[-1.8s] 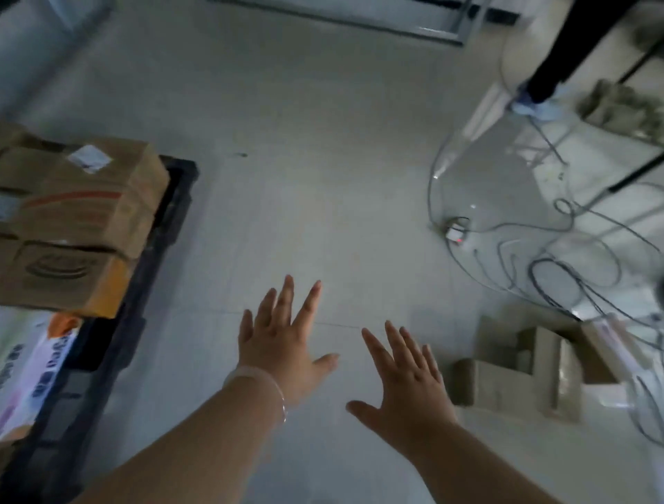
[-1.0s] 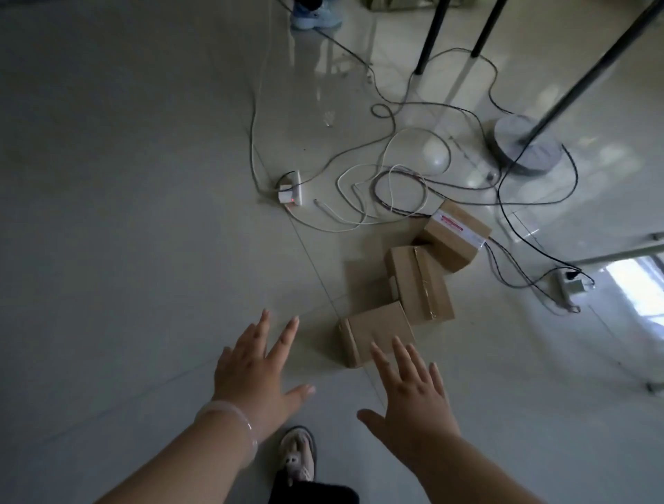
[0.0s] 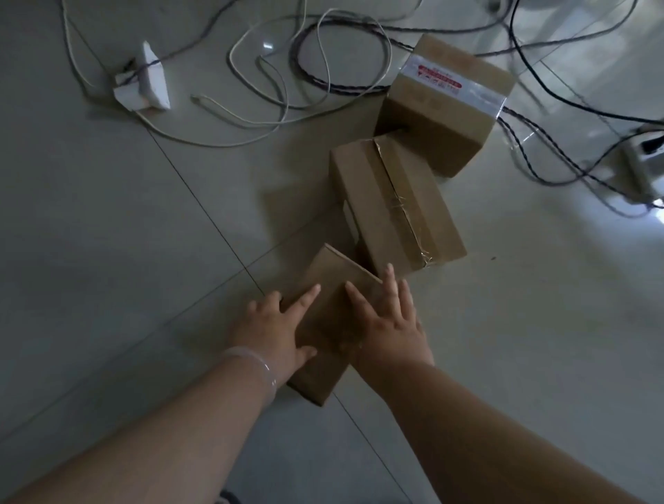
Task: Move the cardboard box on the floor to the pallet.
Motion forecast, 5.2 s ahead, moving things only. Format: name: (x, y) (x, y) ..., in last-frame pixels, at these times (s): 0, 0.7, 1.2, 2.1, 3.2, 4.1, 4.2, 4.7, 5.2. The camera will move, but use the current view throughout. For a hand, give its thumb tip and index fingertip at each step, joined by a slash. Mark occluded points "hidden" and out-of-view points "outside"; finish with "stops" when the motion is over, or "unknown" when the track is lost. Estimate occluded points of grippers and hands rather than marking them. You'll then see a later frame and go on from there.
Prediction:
plain brown cardboard box: (330, 322) (301, 264) hidden hidden hidden hidden hidden hidden hidden
left hand: (318, 341)/(317, 277) (277, 299)/(227, 157) unknown
right hand: (335, 341)/(349, 276) (297, 322)/(315, 178) unknown

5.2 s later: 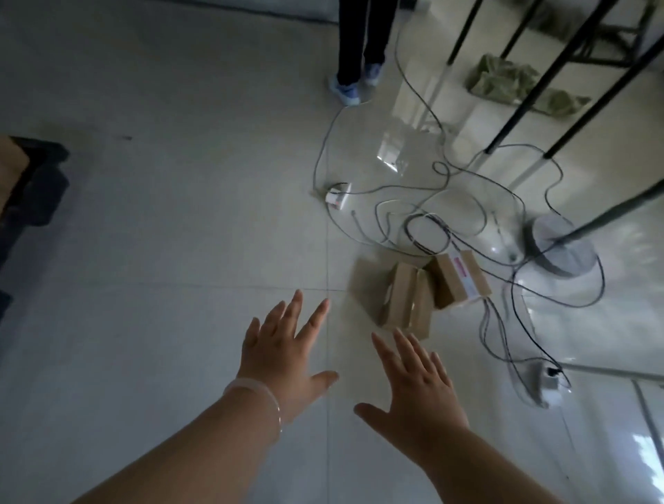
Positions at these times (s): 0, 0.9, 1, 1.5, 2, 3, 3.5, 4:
cardboard box with clear tape seam: (408, 300) (408, 300) (408, 300) (410, 291) (453, 164) hidden hidden hidden
left hand: (339, 366)/(322, 298) (409, 303)/(411, 271) (407, 309)/(407, 278) (404, 304)/(402, 269) (447, 192)/(436, 127) unknown
right hand: (351, 393)/(379, 321) (423, 307)/(440, 279) (415, 311)/(431, 286) (412, 304)/(426, 280) (461, 188)/(495, 132) unknown

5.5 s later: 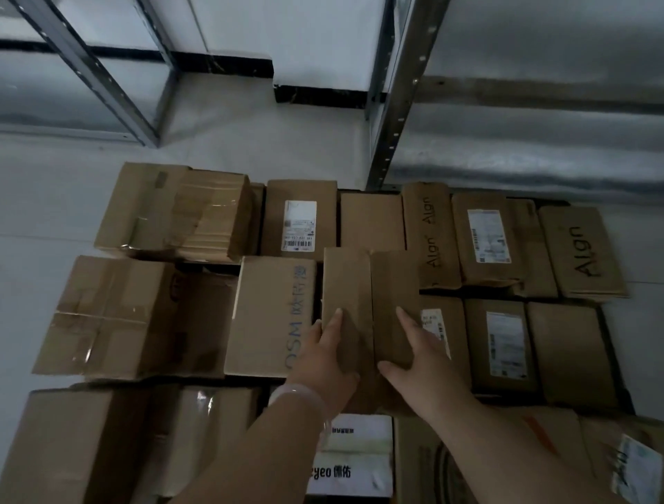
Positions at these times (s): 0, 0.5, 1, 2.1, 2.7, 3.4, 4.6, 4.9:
cardboard box with clear tape seam: (370, 327) (354, 321) stops
left hand: (354, 371)/(337, 304) (335, 353)/(324, 307) (374, 360)/(372, 296) unknown
right hand: (377, 358)/(399, 300) (353, 348)/(381, 301) (374, 389)/(422, 332) unknown

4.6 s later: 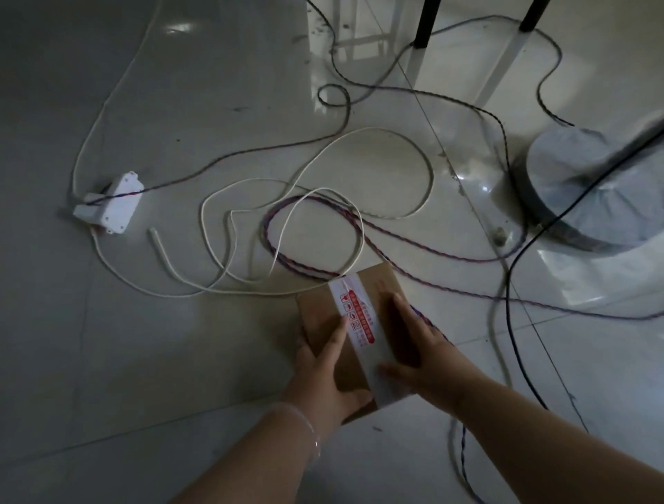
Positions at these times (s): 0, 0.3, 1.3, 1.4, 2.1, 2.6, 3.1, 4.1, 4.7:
cardboard box with white and red tape: (359, 339) (325, 279) hidden hidden hidden hidden hidden hidden hidden
left hand: (372, 395)/(350, 316) (325, 364)/(293, 237) unknown
right hand: (377, 366)/(396, 290) (349, 326)/(389, 202) unknown

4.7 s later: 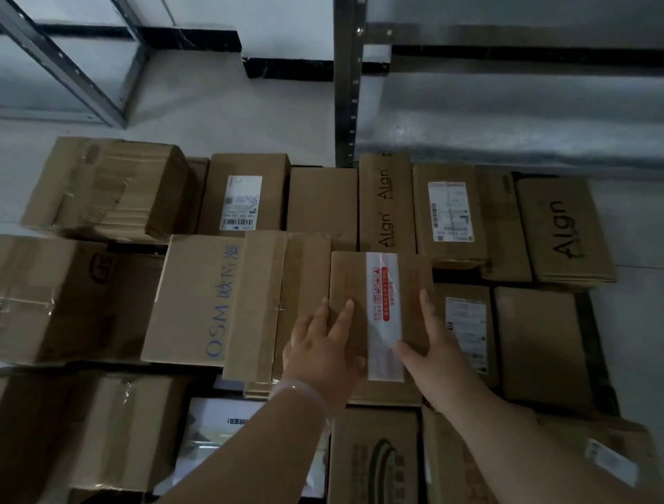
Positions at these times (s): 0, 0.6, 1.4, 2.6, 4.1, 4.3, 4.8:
left hand: (362, 351)/(347, 290) (331, 381)/(315, 328) outside/(248, 458) (156, 490)/(137, 449) outside outside outside/(97, 502)
right hand: (393, 336)/(426, 285) (380, 386)/(401, 323) outside/(358, 473) outside/(234, 473) outside outside outside/(207, 465)

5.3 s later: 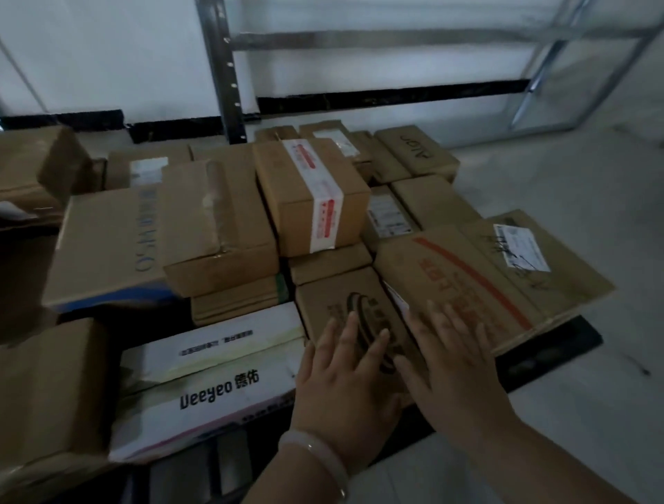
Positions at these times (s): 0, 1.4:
left hand: (406, 390)/(390, 321) (480, 367)/(471, 308)
right hand: (398, 350)/(406, 299) (529, 293)/(548, 277)

